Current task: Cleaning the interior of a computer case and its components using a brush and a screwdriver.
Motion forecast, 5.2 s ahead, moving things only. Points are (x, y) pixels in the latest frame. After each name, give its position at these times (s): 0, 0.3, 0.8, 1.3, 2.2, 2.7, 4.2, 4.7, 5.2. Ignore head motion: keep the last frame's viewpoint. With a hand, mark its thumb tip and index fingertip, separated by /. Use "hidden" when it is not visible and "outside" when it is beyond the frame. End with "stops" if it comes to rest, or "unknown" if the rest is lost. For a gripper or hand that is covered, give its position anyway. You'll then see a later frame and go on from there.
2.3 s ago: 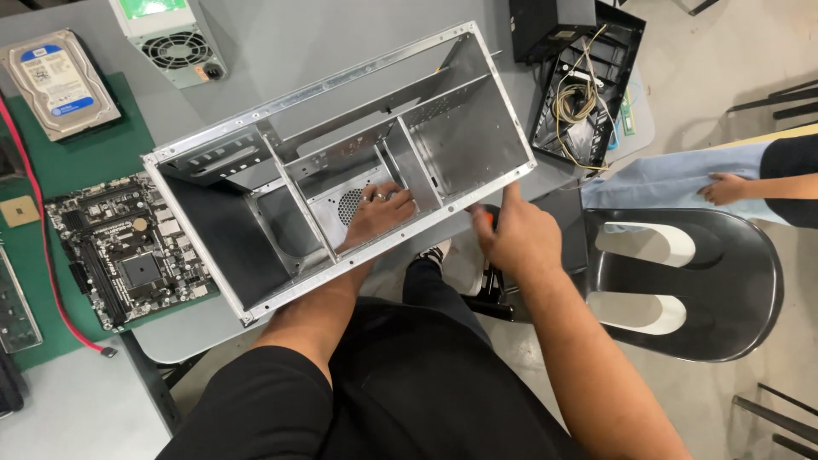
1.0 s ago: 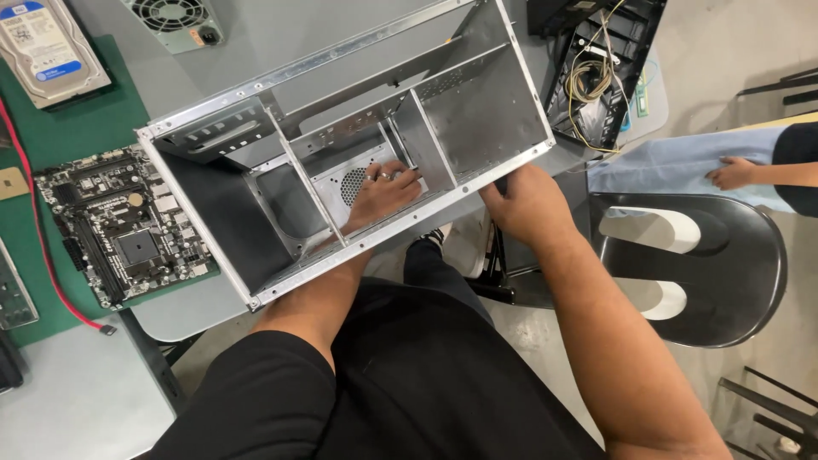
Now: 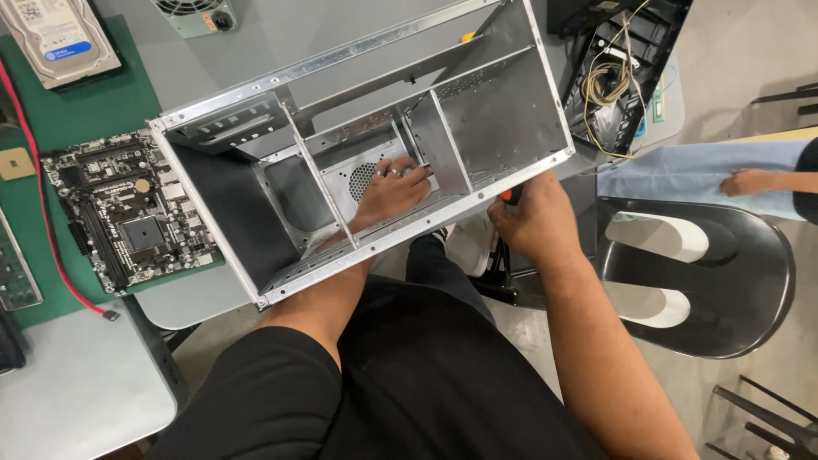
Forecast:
metal computer case: (364, 151) (360, 148) (360, 146) (360, 147) (355, 148) (359, 148) (355, 145) (344, 145) (315, 125)
orange and black screwdriver: (509, 195) (513, 197) (510, 195) (522, 189) (511, 192) (521, 194) (513, 201) (516, 217) (519, 253)
left hand: (437, 181)/(424, 186) (435, 185)/(420, 187) (435, 190)/(422, 185) (436, 187)/(422, 184) (433, 183)/(422, 186) (430, 180)/(421, 186) (433, 184)/(421, 185) (431, 178)/(427, 176) (440, 174)/(444, 174)
right hand: (498, 203)/(517, 179) (504, 194)/(523, 186) (496, 200)/(521, 174) (513, 188)/(530, 190) (501, 206)/(523, 182) (507, 185)/(536, 183) (507, 208)/(517, 195) (521, 235)/(527, 216) (530, 271)/(535, 259)

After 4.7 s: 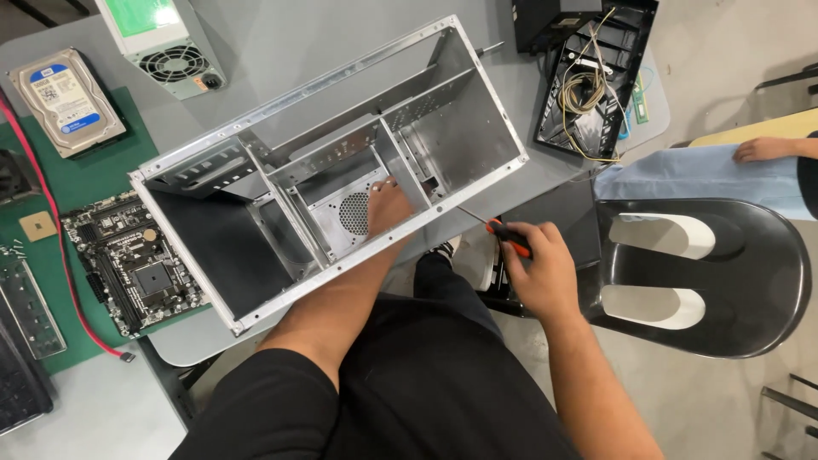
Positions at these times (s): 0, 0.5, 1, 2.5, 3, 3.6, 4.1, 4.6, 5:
metal computer case: (332, 176) (323, 155) (327, 161) (321, 156) (337, 144) (334, 148) (329, 154) (329, 157) (332, 150)
orange and black screwdriver: (498, 230) (514, 263) (516, 263) (509, 255) (500, 236) (491, 228) (486, 235) (463, 235) (476, 237)
left hand: (417, 199)/(414, 197) (428, 195)/(431, 194) (424, 185)/(425, 194) (429, 181)/(426, 181) (423, 181)/(426, 178) (425, 196)/(425, 183) (419, 202)/(413, 201) (405, 200)/(405, 200) (399, 222)/(403, 224)
right hand: (506, 247)/(509, 228) (522, 281)/(526, 269) (523, 278)/(525, 267) (518, 270)/(519, 260) (511, 257)/(513, 242) (497, 250)/(501, 236) (496, 252)/(498, 240) (481, 251)/(481, 239) (498, 252)/(497, 241)

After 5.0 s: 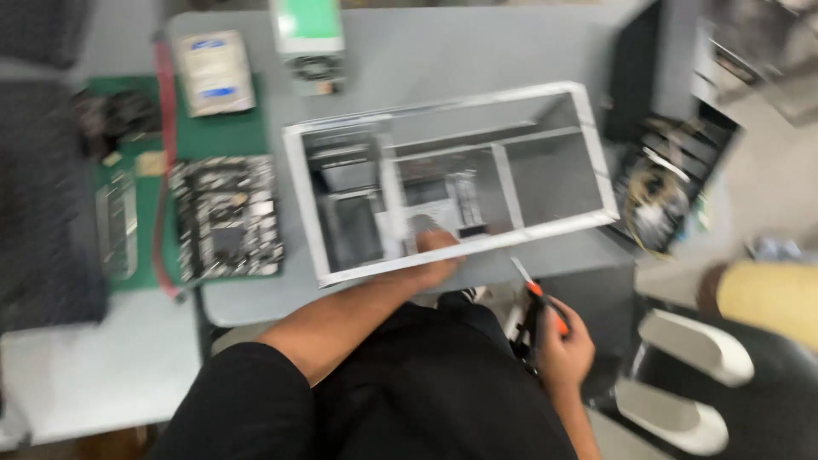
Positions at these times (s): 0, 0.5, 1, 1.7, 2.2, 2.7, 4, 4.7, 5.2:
metal computer case: (447, 183) (447, 183) (447, 183) (447, 183) (447, 183) (470, 171) (470, 53) (575, 17) (552, 57)
orange and black screwdriver: (537, 291) (510, 303) (519, 297) (586, 271) (598, 206) stops
blue and yellow brush: (541, 231) (541, 231) (541, 231) (541, 231) (541, 231) (541, 231) (541, 231) (540, 227) (562, 263)
left hand: (459, 256)/(463, 259) (246, 292)/(255, 288) (141, 196)/(133, 196) (338, 298)/(335, 295) (353, 292)/(314, 273) (354, 281)/(371, 306) (607, 31)/outside (669, 73)/(656, 9) (495, 247)/(487, 222)
right hand: (551, 312)/(551, 301) (526, 324)/(526, 312) (535, 315)/(533, 308) (616, 289)/(594, 297) (535, 253)/(544, 235) (573, 211)/(562, 176) (534, 116)/(513, 114) (540, 242)/(527, 225) (553, 260)/(544, 255)

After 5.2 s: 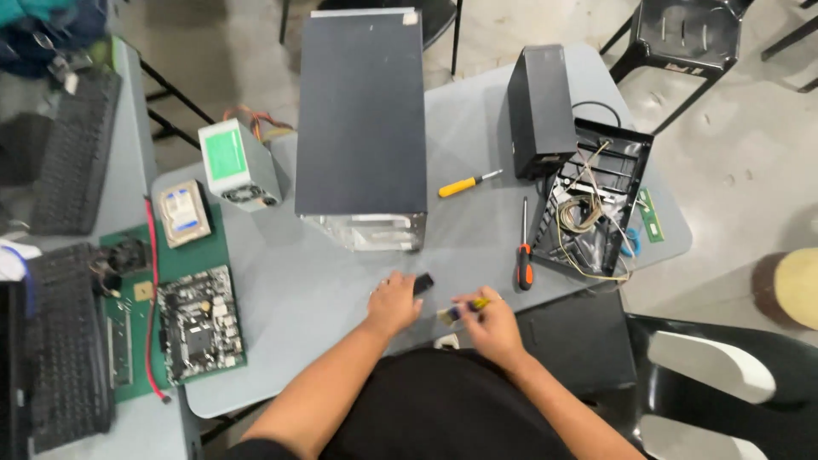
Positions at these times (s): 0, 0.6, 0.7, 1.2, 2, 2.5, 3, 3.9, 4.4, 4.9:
blue and yellow brush: (464, 309) (452, 329) (449, 312) (319, 340) (241, 356) (232, 398) (204, 437) (252, 434) (244, 440) (250, 407)
small black plastic cover: (419, 285) (362, 320) (339, 321) (265, 341) (264, 333) (244, 352) (217, 374) (274, 368) (264, 377) (269, 385)
left hand: (420, 303)/(412, 282) (342, 291)/(383, 306) (319, 294)/(357, 309) (246, 311)/(280, 324) (244, 309)/(291, 332) (221, 331)/(265, 346) (186, 357)/(240, 360) (253, 342)/(298, 355) (239, 351)/(286, 363) (249, 349)/(298, 395)
right hand: (460, 307)/(453, 304) (466, 327)/(453, 325) (467, 313)/(452, 305) (342, 360)/(347, 324) (251, 360)/(250, 343) (238, 392)/(246, 393) (206, 437)/(210, 431) (251, 440)/(257, 429) (240, 444)/(248, 438) (256, 410)/(262, 392)

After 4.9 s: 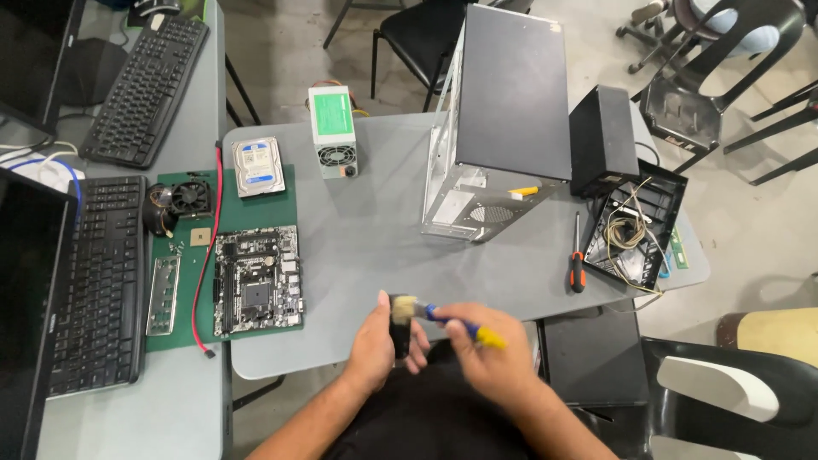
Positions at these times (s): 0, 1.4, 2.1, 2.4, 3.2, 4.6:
blue and yellow brush: (447, 321) (439, 352) (478, 309) (445, 332) (451, 343) (442, 333)
small black plastic cover: (400, 328) (385, 316) (408, 321) (392, 314) (398, 326) (387, 306)
left hand: (382, 291)/(424, 343) (369, 293)/(402, 300) (397, 293)/(427, 315) (378, 288)/(410, 306) (389, 293)/(415, 323) (388, 310)/(404, 299)
right hand: (450, 325)/(437, 316) (449, 341)/(433, 350) (503, 316)/(480, 307) (467, 333)/(444, 330) (465, 326)/(440, 341) (452, 327)/(435, 329)

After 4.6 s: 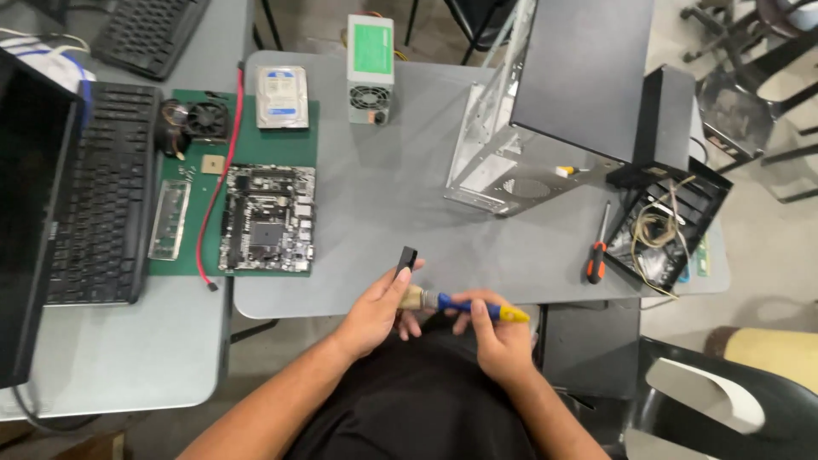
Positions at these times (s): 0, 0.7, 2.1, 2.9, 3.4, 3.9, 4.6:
blue and yellow brush: (463, 305) (445, 330) (474, 306) (453, 346) (484, 309) (459, 340) (461, 313)
small black plastic cover: (405, 268) (398, 276) (406, 310) (409, 294) (415, 319) (415, 293) (406, 279)
left hand: (407, 272)/(422, 262) (387, 255)/(419, 274) (408, 270)/(434, 298) (406, 266)/(435, 295) (421, 280)/(450, 304) (416, 267)/(441, 290) (405, 268)/(427, 279)
right hand: (475, 300)/(454, 300) (454, 333)/(430, 334) (489, 307)/(468, 308) (458, 345)/(446, 360) (500, 301)/(478, 304) (468, 339)/(447, 346) (465, 312)/(446, 312)

